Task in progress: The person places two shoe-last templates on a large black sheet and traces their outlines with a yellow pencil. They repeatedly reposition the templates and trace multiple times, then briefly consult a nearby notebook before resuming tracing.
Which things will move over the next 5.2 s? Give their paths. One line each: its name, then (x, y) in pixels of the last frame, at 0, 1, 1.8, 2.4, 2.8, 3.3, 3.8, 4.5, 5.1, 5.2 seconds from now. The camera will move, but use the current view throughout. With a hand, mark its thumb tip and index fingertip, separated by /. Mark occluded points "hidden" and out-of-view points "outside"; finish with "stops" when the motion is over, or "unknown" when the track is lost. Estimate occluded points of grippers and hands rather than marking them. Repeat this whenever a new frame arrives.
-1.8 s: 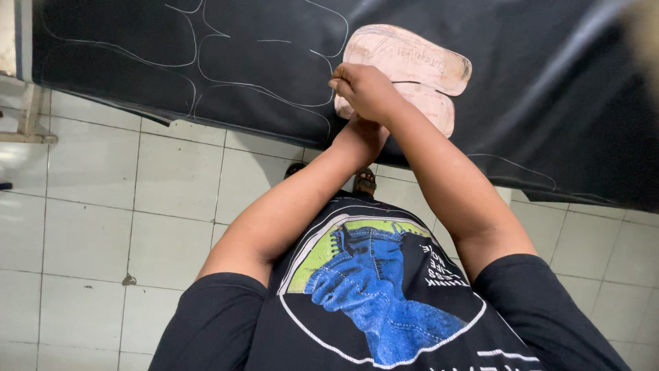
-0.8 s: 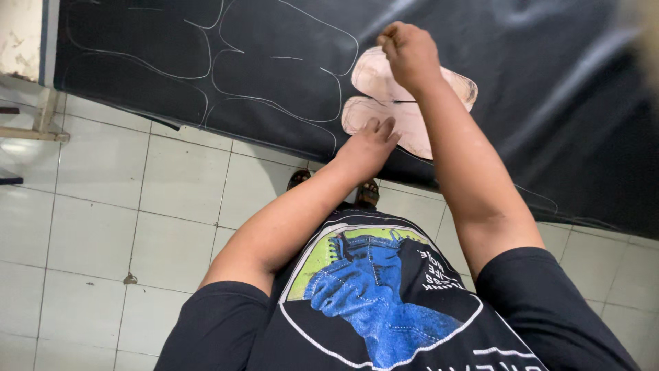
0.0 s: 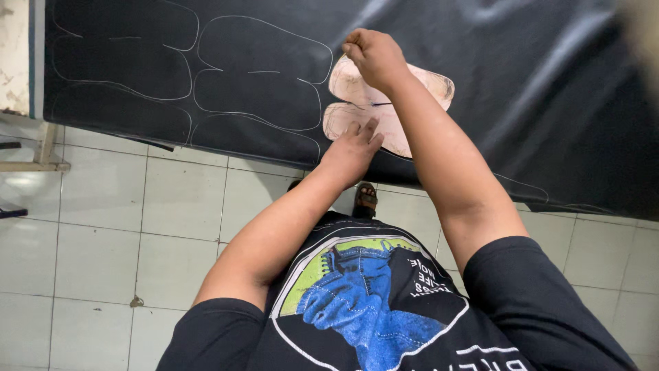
joined pair of pink shoe templates: (386, 104) (382, 107) (383, 103) (388, 101) (388, 102) (383, 105) (364, 109) (451, 120) (439, 107) (424, 116)
yellow pencil: hidden (438, 108) hidden hidden hidden (377, 106) (404, 118) (450, 136) (488, 151) (507, 146)
left hand: (364, 153)/(381, 133) (353, 157)/(373, 137) (369, 133)/(373, 133) (373, 95)/(377, 116) (372, 135)/(381, 114) (357, 134)/(370, 123) (338, 139)/(344, 128) (334, 157)/(332, 126) (359, 145)/(354, 115) (362, 136)/(350, 107)
right hand: (343, 44)/(346, 44) (435, 111)/(437, 109) (420, 156)/(422, 153) (343, 141)/(337, 134) (372, 131)/(370, 127) (386, 105)/(383, 104) (411, 112)/(407, 115) (482, 162)/(486, 165) (478, 147)/(477, 150) (493, 142)/(495, 141)

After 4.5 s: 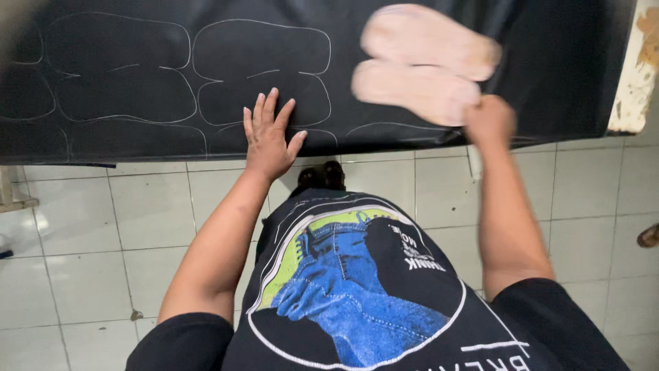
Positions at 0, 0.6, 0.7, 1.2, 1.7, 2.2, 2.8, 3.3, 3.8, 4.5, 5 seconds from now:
joined pair of pink shoe templates: (424, 65) (404, 51) (390, 66) stops
yellow pencil: (426, 84) (473, 91) (495, 80) (613, 83) hidden hidden hidden (466, 99) (466, 100) (467, 98) hidden
large black sheet: (288, 77) (288, 77) (288, 77) (325, 64) (314, 80) stops
left hand: (304, 136)/(292, 102) (327, 116)/(314, 84) (329, 105)/(308, 75) (323, 109)/(299, 81) (332, 111)/(321, 82) (330, 121)/(323, 99) (333, 118)/(329, 102) (334, 121)/(329, 104) (333, 120)/(329, 104) (331, 120)/(327, 100) (396, 142)/(395, 112)
right hand: (471, 106)/(476, 108) (461, 89)/(461, 93) (477, 80)/(480, 78) (582, 79)/(593, 87) (490, 90)/(493, 84) (447, 116)/(453, 89) (448, 115)/(455, 89) (448, 117)/(455, 90) (447, 116)/(455, 90) (450, 114)/(458, 87) (358, 85)/(357, 80)

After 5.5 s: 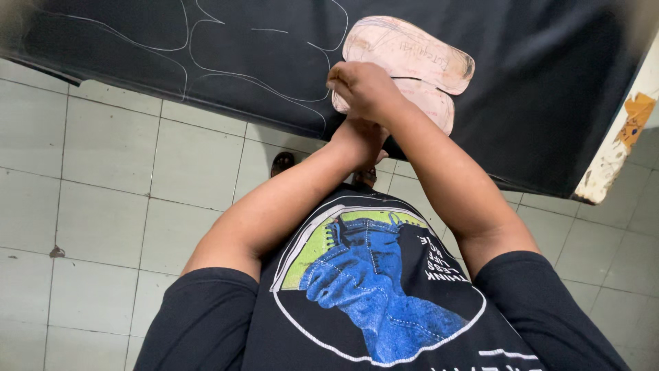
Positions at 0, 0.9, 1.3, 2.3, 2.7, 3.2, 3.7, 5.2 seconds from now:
yellow pencil: hidden hidden hidden (443, 33) (483, 78) (446, 89) hidden (443, 97)
left hand: (383, 156)/(386, 124) (377, 159)/(381, 129) (377, 158)/(393, 117) (379, 157)/(394, 116) (380, 158)/(397, 116) (376, 155)/(396, 116) (396, 118)/(395, 115) (387, 110)/(394, 103)
right hand: (329, 83)/(332, 80) (327, 82)/(331, 80) (363, 62)/(368, 65) (443, 28)/(445, 28) (487, 76)/(487, 74) (452, 88)/(449, 86) (448, 138)/(451, 136) (432, 95)/(427, 96)

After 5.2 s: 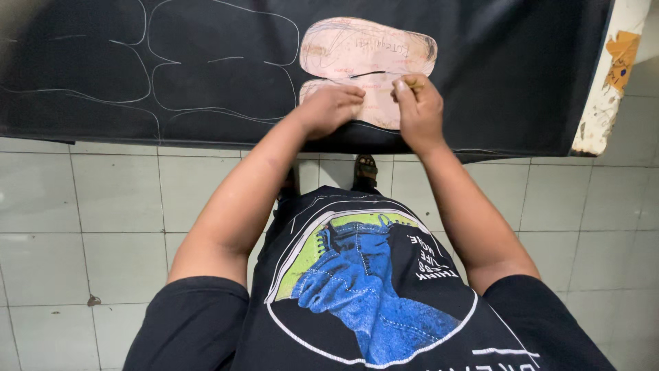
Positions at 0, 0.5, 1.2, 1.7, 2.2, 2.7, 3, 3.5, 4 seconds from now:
joined pair of pink shoe templates: (367, 73) (364, 74) (330, 83) (408, 74) (358, 103) (294, 106) (266, 102) (254, 93) (263, 93)
yellow pencil: (408, 83) (357, 76) (406, 104) (410, 125) (414, 143) (362, 136) (341, 135) (334, 132) hidden
left hand: (359, 107)/(365, 99) (341, 122)/(359, 102) (310, 127)/(323, 111) (318, 144)/(316, 114) (271, 142)/(268, 110) (237, 147)/(231, 120) (208, 143)/(201, 118) (191, 130)/(191, 112) (206, 134)/(200, 114)
right hand: (396, 84)/(392, 86) (366, 72)/(362, 71) (398, 108)/(391, 105) (448, 119)/(454, 118) (396, 144)/(402, 137) (349, 140)/(356, 129) (325, 141)/(334, 129) (318, 137)/(325, 123) (325, 137)/(333, 121)

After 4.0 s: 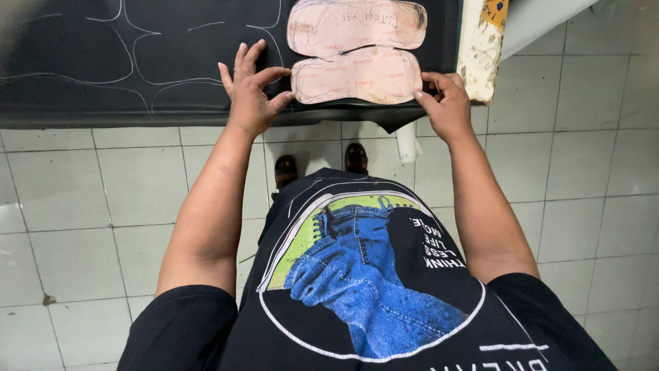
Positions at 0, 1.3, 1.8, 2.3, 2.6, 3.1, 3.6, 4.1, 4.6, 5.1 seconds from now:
joined pair of pink shoe templates: (356, 48) (366, 47) (357, 28) (352, 2) (355, 2) outside outside outside outside outside
large black sheet: (232, 62) (227, 46) (223, 41) (230, 41) (229, 47) stops
left hand: (295, 99)/(290, 77) (294, 80)/(284, 49) (279, 25)/outside (277, 21)/outside (284, 60)/(272, 10) (291, 64)/(281, 29) (294, 64)/(285, 31) (293, 61)/(282, 30) (313, 55)/(319, 47) (381, 78)/(375, 33)
right hand: (417, 95)/(425, 77) (439, 82)/(446, 65) (437, 38)/(447, 11) (417, 50)/(436, 7) (417, 47)/(430, 9) (419, 45)/(429, 10) (419, 42)/(430, 8) (417, 44)/(429, 10) (416, 37)/(427, 1) outside

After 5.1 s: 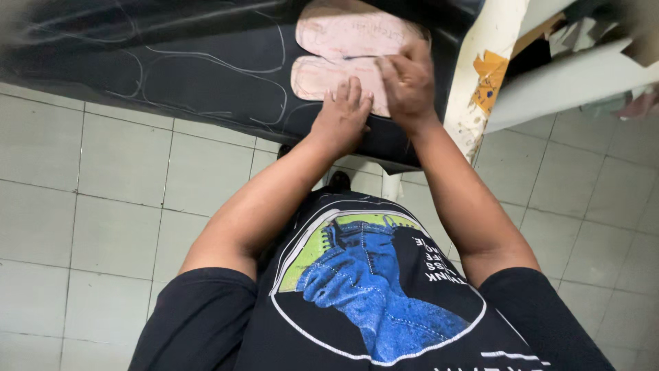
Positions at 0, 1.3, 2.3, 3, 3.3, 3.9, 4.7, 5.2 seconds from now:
joined pair of pink shoe templates: (356, 58) (361, 56) (357, 60) (359, 57) (359, 57) (364, 56) (371, 50) (369, 50)
yellow pencil: hidden hidden (418, 26) (399, 65) (418, 96) hidden hidden (362, 50)
left hand: (366, 131)/(369, 94) (363, 106)/(369, 90) (353, 114)/(366, 97) (351, 115)/(368, 93) (351, 111)/(367, 98) (373, 63)/(372, 79) (346, 97)/(370, 85) (341, 102)/(368, 83)
right hand: (381, 64)/(385, 68) (309, 39)/(313, 39) (422, 21)/(424, 21) (403, 60)/(402, 60) (424, 99)/(424, 96) (359, 105)/(358, 98) (403, 57)/(398, 63) (371, 44)/(369, 46)

